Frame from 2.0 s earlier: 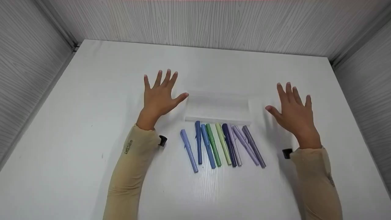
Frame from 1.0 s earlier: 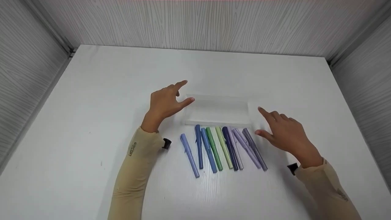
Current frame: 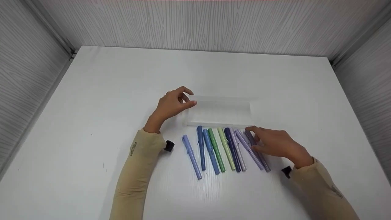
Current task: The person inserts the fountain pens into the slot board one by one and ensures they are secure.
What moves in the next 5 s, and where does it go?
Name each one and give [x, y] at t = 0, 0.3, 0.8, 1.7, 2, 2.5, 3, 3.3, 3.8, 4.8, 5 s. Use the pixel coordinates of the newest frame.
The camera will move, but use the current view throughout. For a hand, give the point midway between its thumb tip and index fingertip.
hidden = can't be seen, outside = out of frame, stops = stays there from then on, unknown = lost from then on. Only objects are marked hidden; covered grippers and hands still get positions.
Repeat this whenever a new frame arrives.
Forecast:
gray-purple fountain pen: [258, 152] [258, 152] [259, 151] [259, 118] [257, 108] [255, 103] stops
right hand: [247, 136] [247, 136] [247, 136] [255, 104] [256, 95] [256, 90] [253, 92] [251, 93] [252, 93] [252, 99] [250, 105]

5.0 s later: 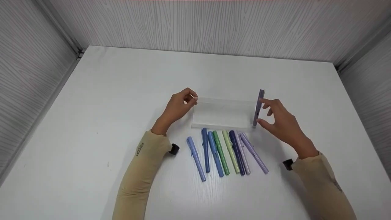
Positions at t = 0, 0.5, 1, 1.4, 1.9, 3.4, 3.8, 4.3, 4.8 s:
lavender fountain pen: [254, 153] [254, 153] [254, 153] [254, 153] [254, 153] [260, 143] [260, 135] [260, 120] [257, 112]
right hand: [256, 108] [248, 124] [246, 136] [245, 137] [243, 139] [247, 128] [249, 121] [255, 104] [256, 97]

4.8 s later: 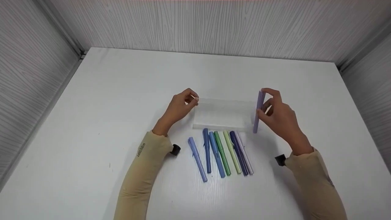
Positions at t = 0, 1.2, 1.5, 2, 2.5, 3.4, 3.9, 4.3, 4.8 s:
lavender fountain pen: [258, 112] [254, 108] stops
right hand: [257, 98] [254, 95] [252, 96] [250, 96] [252, 95] [242, 115] [238, 131] [236, 138] [236, 137]

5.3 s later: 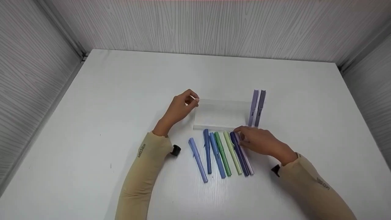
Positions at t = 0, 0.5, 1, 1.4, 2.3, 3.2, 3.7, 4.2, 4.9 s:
pale lilac fountain pen: [245, 153] [246, 154] [247, 155] [248, 148] [251, 123] [250, 108] stops
right hand: [235, 135] [236, 137] [236, 137] [237, 130] [247, 104] [252, 91] [249, 93] [248, 94] [244, 95]

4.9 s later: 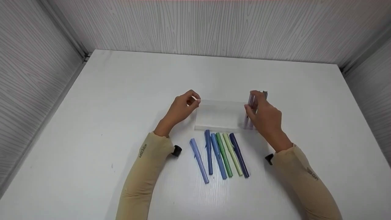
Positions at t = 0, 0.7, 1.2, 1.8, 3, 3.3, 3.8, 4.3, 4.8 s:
dark indigo fountain pen: [239, 155] [239, 155] [239, 155] [239, 155] [239, 155] [241, 155] [243, 154] [248, 152] [249, 136]
right hand: [246, 96] [246, 95] [244, 107] [236, 123] [232, 141] [232, 141] [231, 141] [236, 138] [243, 121]

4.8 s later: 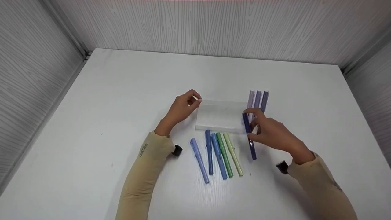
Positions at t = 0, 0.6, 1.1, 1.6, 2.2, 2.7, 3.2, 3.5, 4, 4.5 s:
dark indigo fountain pen: [250, 136] [250, 119] [251, 110] [248, 108] [243, 110] stops
right hand: [243, 121] [249, 106] [252, 98] [250, 97] [243, 100] [241, 101] [241, 101] [242, 100] stops

